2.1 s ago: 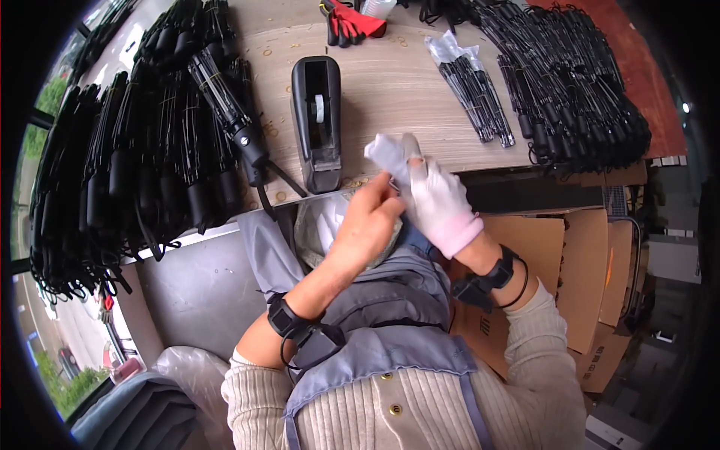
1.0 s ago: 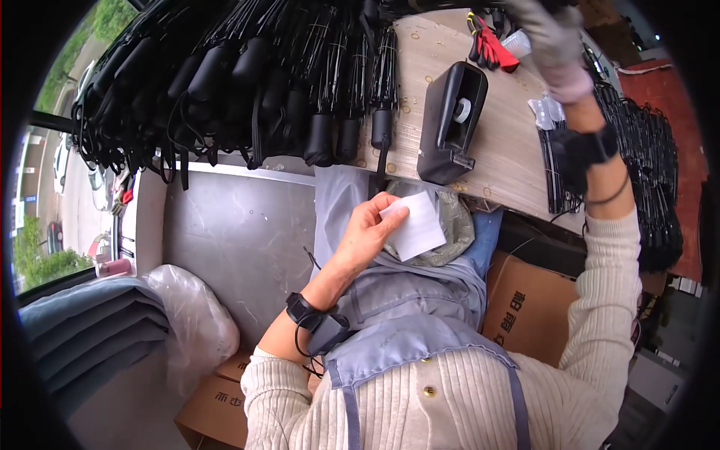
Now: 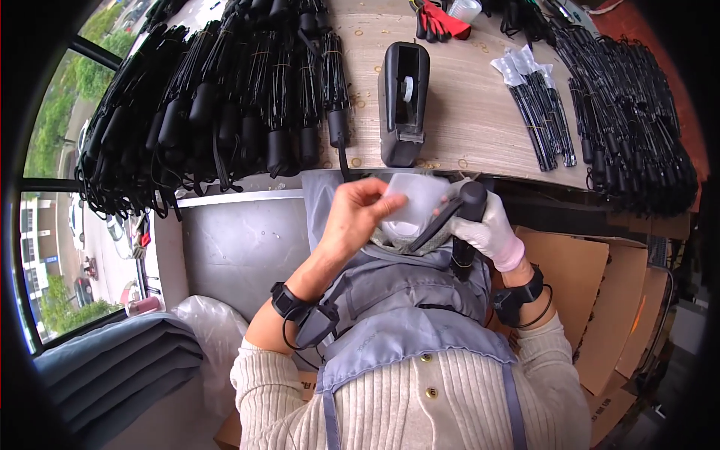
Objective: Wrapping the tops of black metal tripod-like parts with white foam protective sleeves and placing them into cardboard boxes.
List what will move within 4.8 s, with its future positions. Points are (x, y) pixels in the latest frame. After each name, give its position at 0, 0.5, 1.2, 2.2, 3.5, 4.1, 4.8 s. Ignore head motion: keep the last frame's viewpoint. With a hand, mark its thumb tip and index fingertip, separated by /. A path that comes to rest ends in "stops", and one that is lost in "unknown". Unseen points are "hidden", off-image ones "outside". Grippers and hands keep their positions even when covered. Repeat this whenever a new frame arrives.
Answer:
black folded umbrella frame: (467, 227) (445, 241) (472, 229) (457, 215) (473, 229) (493, 160) hidden
white foam sleeve: (414, 202) (404, 168) (465, 202) (399, 200) (443, 182) (470, 115) hidden
left hand: (400, 211)/(395, 202) (404, 167)/(398, 168) (460, 253)/(464, 223) (403, 236)/(408, 225) (414, 169)/(430, 202) (484, 192)/(473, 165) (394, 218)/(392, 217)
right hand: (450, 226)/(447, 206) (431, 249)/(431, 227) (467, 235)/(447, 171) (429, 232)/(422, 232) (453, 215)/(440, 199) (477, 139)/(496, 105) (343, 104)/(336, 102)

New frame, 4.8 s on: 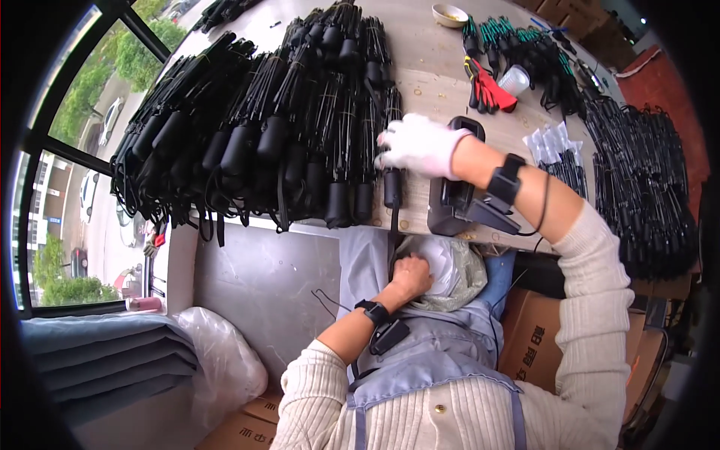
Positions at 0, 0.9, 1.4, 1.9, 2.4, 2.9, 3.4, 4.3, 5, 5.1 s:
black folded umbrella frame: (393, 148) (591, 253) (516, 294) (490, 289) (489, 290) (493, 297) (511, 276) (503, 272) (506, 281) (500, 282)
white foam sleeve: hidden hidden (450, 274) (459, 270) (459, 247) (488, 259) (521, 240) (507, 230) (511, 255) (505, 255)
left hand: (420, 274)/(417, 273) (409, 256)/(409, 258) (443, 264)/(444, 252) (457, 271)/(452, 253) (466, 251)/(462, 244) (489, 296)/(494, 280) (471, 279)/(469, 259) (488, 269)/(497, 259) (488, 274)/(490, 267) (479, 283)/(483, 278)
right hand: (401, 166)/(394, 162) (578, 241)/(574, 228) (499, 274)/(492, 270) (473, 274)/(480, 259) (473, 283)/(474, 275) (553, 272)/(524, 232) (497, 272)/(495, 237) (523, 252)/(507, 238) (506, 260)/(501, 237) (492, 266)/(489, 248)

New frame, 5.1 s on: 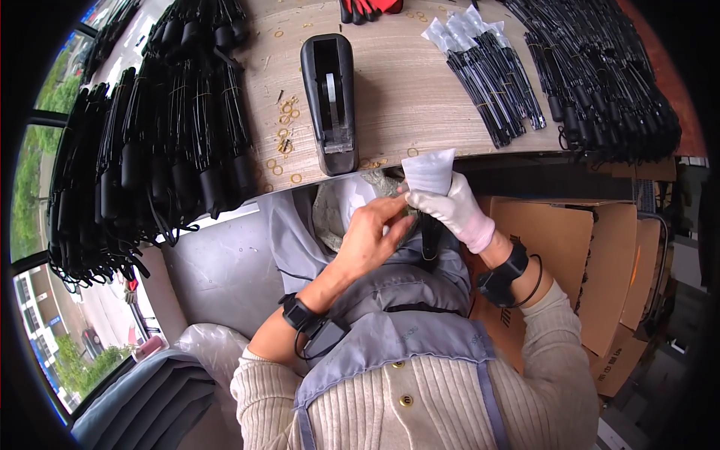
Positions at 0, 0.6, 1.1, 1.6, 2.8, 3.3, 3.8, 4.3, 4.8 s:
black folded umbrella frame: (430, 209) (420, 197) (401, 219) (405, 230) (417, 235) (413, 229) (451, 135) (433, 98) (424, 73)
white foam sleeve: (429, 174) (366, 172) (347, 225) (362, 238) (381, 182) (390, 186) (440, 77) (416, 46) (409, 19)
bunch of white-sleeved umbrella frames: (486, 75) (486, 75) (486, 75) (486, 75) (486, 75) (486, 75) (486, 75) (474, 85) (435, 64)
left hand: (405, 217)/(409, 209) (378, 212)/(374, 212) (369, 262)/(366, 253) (344, 240)/(354, 214) (350, 197)/(363, 209) (403, 217)/(386, 216) (451, 102)/(453, 121) (447, 100)/(449, 103) (425, 59)/(430, 66)
right hand: (414, 192)/(407, 171) (381, 201)/(377, 199) (378, 241)/(382, 238) (383, 246)/(383, 246) (387, 216)/(369, 195) (384, 215)/(396, 178) (433, 174)/(457, 125) (512, 63)/(522, 77) (473, 40)/(455, 54)

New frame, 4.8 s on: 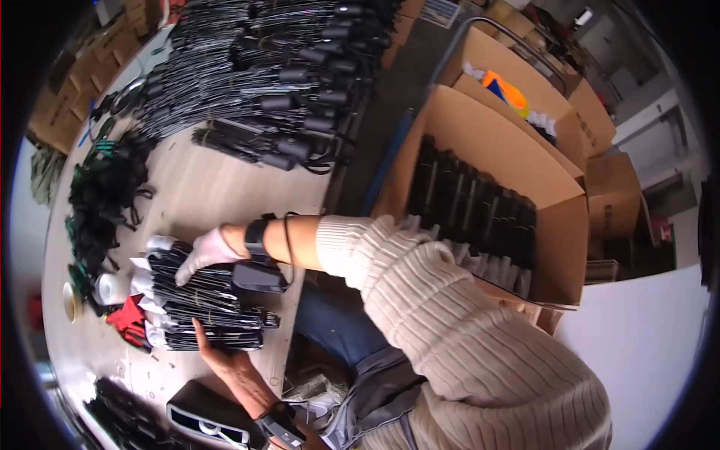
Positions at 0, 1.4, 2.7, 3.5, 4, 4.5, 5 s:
bunch of white-sleeved umbrella frames: (202, 292) (457, 203) (453, 209) (451, 212) (446, 211) stops
left hand: (195, 322)/(203, 304) (462, 195)/(448, 194) (440, 116)/(437, 110) (459, 175)/(457, 174) (445, 167)/(442, 158) (461, 171)/(464, 159) (458, 167)/(465, 147)
right hand: (177, 287)/(193, 287) (484, 212)/(479, 212) (420, 166)/(418, 175) (502, 194)/(507, 181) (480, 187)/(490, 180) (481, 178)/(488, 173) (480, 173)/(488, 160)

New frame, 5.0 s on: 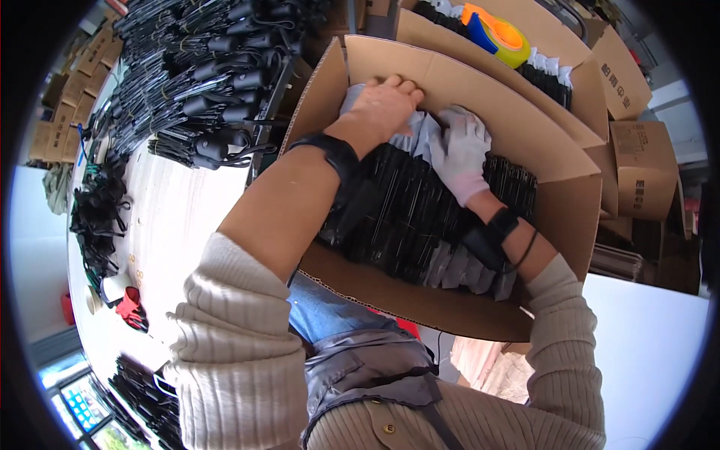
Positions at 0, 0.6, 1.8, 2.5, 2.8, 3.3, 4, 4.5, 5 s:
black folded umbrella frame: hidden hidden hidden hidden hidden hidden outside hidden (245, 392)
left hand: (404, 126)/(416, 99) (369, 95)/(379, 58) (292, 342)/(298, 340) (299, 338)/(306, 332) (373, 332)/(371, 322) (298, 330)/(295, 325) (291, 328)/(287, 318) (280, 369)/(280, 368) (323, 396)/(318, 388)
right hand: (436, 130)/(446, 113) (324, 188)/(326, 151) unknown

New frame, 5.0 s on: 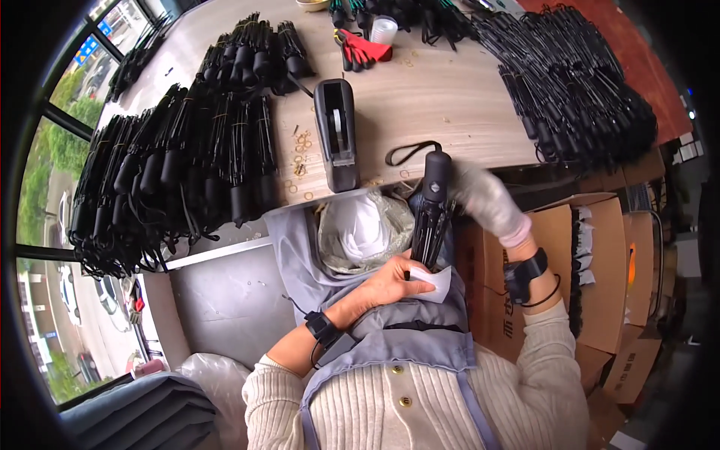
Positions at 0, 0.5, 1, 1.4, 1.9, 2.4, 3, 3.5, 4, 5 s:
black folded umbrella frame: (431, 210) (427, 208) (407, 223) (409, 232) (411, 247) (424, 240) (420, 233) (398, 241) (402, 238) (399, 233)
white foam sleeve: (431, 282) (412, 271) (357, 224) (361, 217) (332, 187) (417, 209) (408, 203) (352, 250) (358, 250) (366, 200)
left hand: (430, 292)/(433, 283) (414, 274)/(415, 263) (345, 226)/(347, 217) (359, 220)/(362, 216) (332, 180)/(333, 183) (413, 237)/(415, 211) (339, 161)/(338, 163) (365, 260)/(364, 255) (347, 250)/(352, 226) (359, 212)/(365, 218)
right hand: (474, 194)/(448, 163) (437, 185)/(408, 185) (387, 202)/(381, 196) (387, 222)/(388, 216) (392, 254)/(391, 237) (425, 229)/(418, 173) (401, 225)/(400, 219) (374, 258)/(384, 260) (379, 253)/(369, 248) (379, 217)/(376, 204)

